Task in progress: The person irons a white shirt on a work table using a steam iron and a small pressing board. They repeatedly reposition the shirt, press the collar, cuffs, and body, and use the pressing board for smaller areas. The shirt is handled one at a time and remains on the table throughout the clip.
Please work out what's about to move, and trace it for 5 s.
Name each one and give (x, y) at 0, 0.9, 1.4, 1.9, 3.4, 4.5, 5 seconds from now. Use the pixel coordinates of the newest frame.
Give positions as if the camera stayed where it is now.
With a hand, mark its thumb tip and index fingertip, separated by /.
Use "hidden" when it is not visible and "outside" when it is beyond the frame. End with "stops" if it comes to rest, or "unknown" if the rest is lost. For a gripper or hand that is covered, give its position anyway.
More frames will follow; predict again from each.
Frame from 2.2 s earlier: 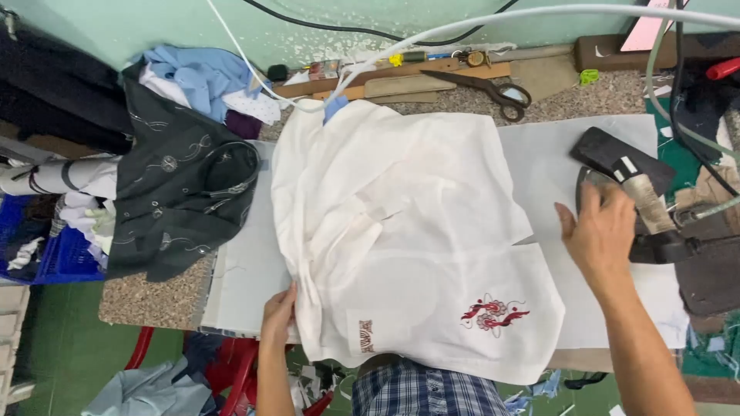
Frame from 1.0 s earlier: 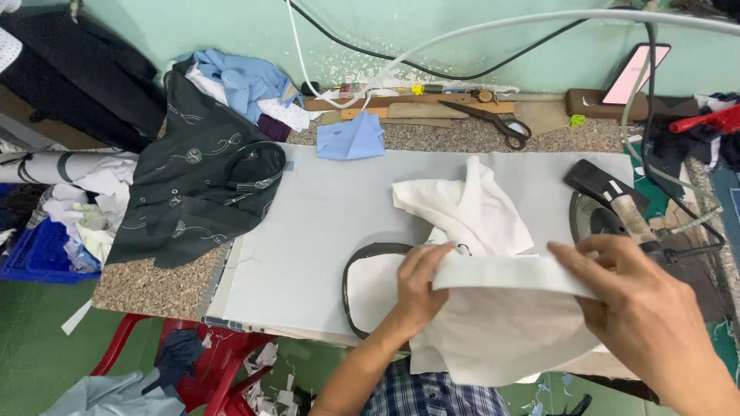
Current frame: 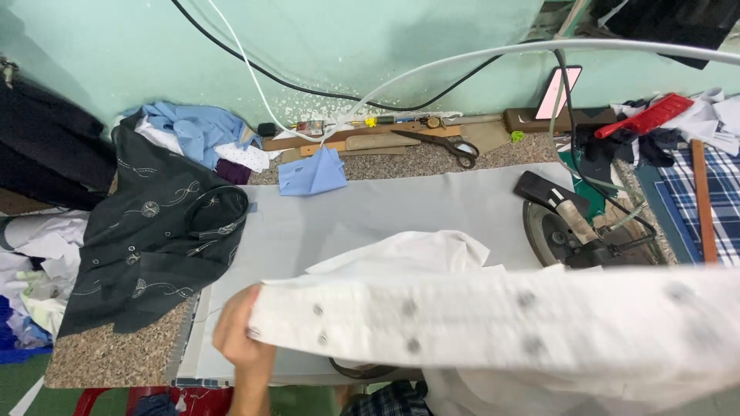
white embroidered shirt: (474, 312) (377, 178) (385, 212) (391, 209) (398, 243) (400, 234) (398, 228)
oval padded pressing board: (364, 370) (364, 370) (380, 326) (342, 352) (161, 311) stops
dark rectangular pressing block: (549, 193) (549, 193) (549, 193) (549, 193) (549, 193) (549, 193) (565, 202)
left hand: (274, 292)/(262, 281) (223, 248)/(225, 236) (328, 342)/(314, 342) (303, 386)/(280, 378) (320, 292)/(308, 271) (319, 299)/(299, 279) (462, 297)/(446, 269)
right hand: (678, 242)/(671, 242) (526, 202)/(511, 181) (507, 274)/(504, 277) (473, 283)/(488, 278) (425, 290)/(422, 275) (453, 293)/(460, 275) (522, 193)/(524, 171)

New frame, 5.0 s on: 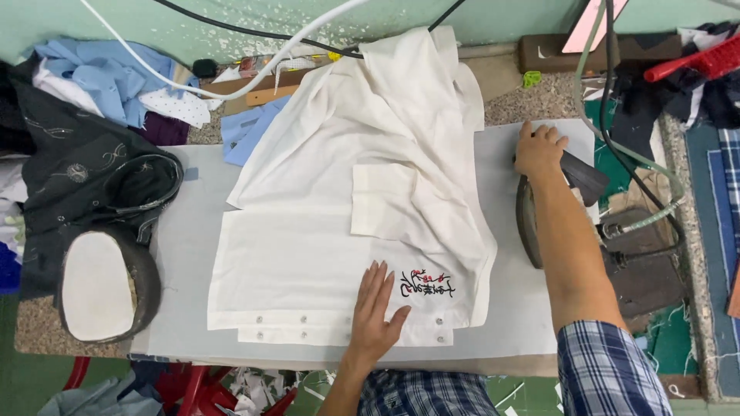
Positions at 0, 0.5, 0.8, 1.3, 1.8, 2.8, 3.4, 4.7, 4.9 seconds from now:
steam iron: (532, 225) (532, 225) (532, 225) (561, 219) (475, 240) (231, 240) (366, 245) (347, 246) (347, 249)
dark rectangular pressing block: (572, 171) (430, 227) (361, 311) (362, 327) (217, 247) (195, 299) (188, 298) (198, 281) (185, 248)
left hand: (406, 305)/(389, 273) (406, 309)/(395, 235) (332, 295)/(376, 279) (352, 317)/(365, 312) (242, 250)/(225, 230) (218, 304)/(200, 287) (287, 237)/(272, 213) (215, 277)/(192, 260) (224, 250)/(206, 234)
right hand: (522, 153)/(530, 123) (471, 257)/(488, 254) (499, 286)/(522, 264) (562, 206)/(576, 200) (472, 230)/(491, 205) (191, 246)/(214, 235) (339, 237)/(363, 230) (317, 236)/(344, 236) (318, 241)/(343, 237)

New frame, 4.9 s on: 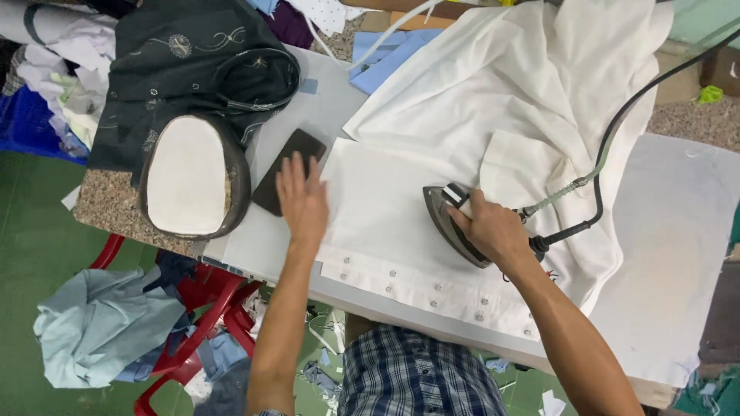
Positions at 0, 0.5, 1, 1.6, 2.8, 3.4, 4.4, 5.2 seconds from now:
steam iron: (474, 225) (423, 240) (355, 223) (333, 218) (448, 236) (431, 233) (440, 219) (391, 244)
dark rectangular pressing block: (288, 171) (283, 165) (283, 165) (283, 165) (283, 165) (278, 193) (307, 240) (297, 234)
left hand: (330, 186)/(320, 164) (347, 263)/(319, 243) (343, 259)/(300, 249) (346, 261)/(300, 252) (366, 240)/(341, 214) (293, 211)/(263, 188) (319, 257)/(304, 234) (313, 247)/(294, 228)
right hand: (452, 209)/(474, 212) (395, 258)/(405, 236) (313, 240)/(326, 218) (288, 232)/(301, 214) (475, 265)/(459, 238) (396, 238)/(406, 212) (416, 201)/(436, 203) (362, 255)/(374, 239)

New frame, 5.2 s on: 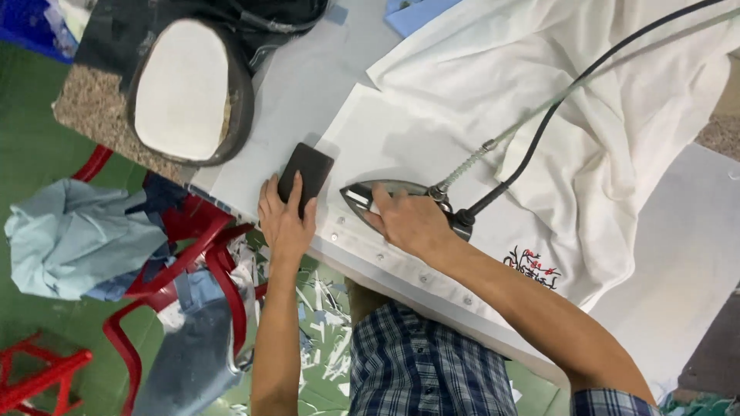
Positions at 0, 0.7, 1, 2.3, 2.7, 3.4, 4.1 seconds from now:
steam iron: (399, 210) (473, 252) (473, 252) (656, 298) (656, 289) stops
dark rectangular pressing block: (301, 180) (301, 179) (299, 180) (425, 193) (294, 151) (375, 191) (283, 99)
left hand: (315, 198)/(298, 173) (334, 207)/(297, 170) (334, 207)/(295, 170) (428, 217)/(438, 185) (310, 168)/(278, 134) (375, 193)/(377, 177) (156, 120)/(118, 106)
right hand: (369, 214)/(385, 200) (450, 264)/(469, 254) (450, 263)/(469, 251) (711, 288)/(723, 297) (584, 277)/(648, 267) (395, 241)/(411, 224) (392, 271)/(399, 258)

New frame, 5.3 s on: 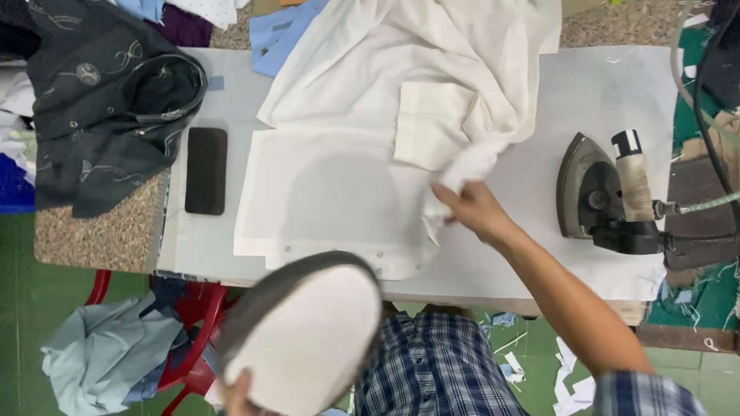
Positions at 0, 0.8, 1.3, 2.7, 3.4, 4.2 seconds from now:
steam iron: (607, 194) (607, 194) (607, 194) (607, 194) (572, 245) (418, 293)
right hand: (435, 190)/(436, 201) (490, 225)/(484, 232) (490, 219)/(492, 220) (559, 229)/(599, 204) (574, 227)/(601, 206) (414, 272)/(434, 284)

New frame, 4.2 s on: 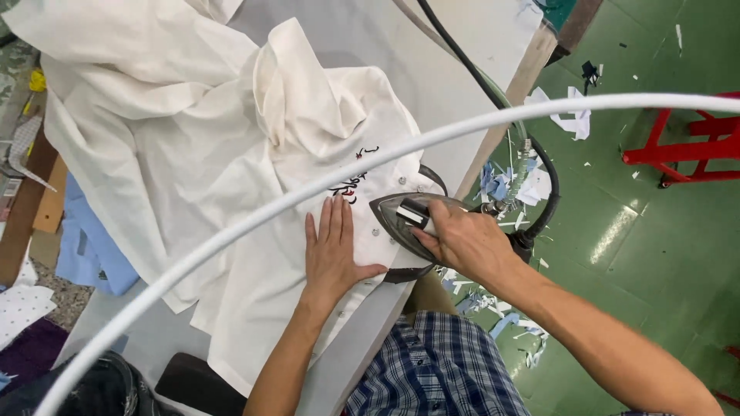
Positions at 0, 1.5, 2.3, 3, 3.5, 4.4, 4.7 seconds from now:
white embroidered shirt: (243, 179) (241, 179) (266, 161) stops
steam iron: (434, 229) (507, 251) (456, 231) (480, 288) (413, 285) (503, 56) outside
left hand: (389, 271)/(348, 204) (385, 114)/(387, 118) (388, 272)/(354, 229) (335, 279)/(303, 234) (294, 312)/(251, 271) (416, 226)/(364, 214) (399, 275)/(364, 279)
right hand: (415, 232)/(436, 218) (489, 262)/(504, 240) (426, 225)/(449, 215) (457, 278)/(480, 263) (389, 290)/(415, 278) (485, 39)/(506, 23) outside

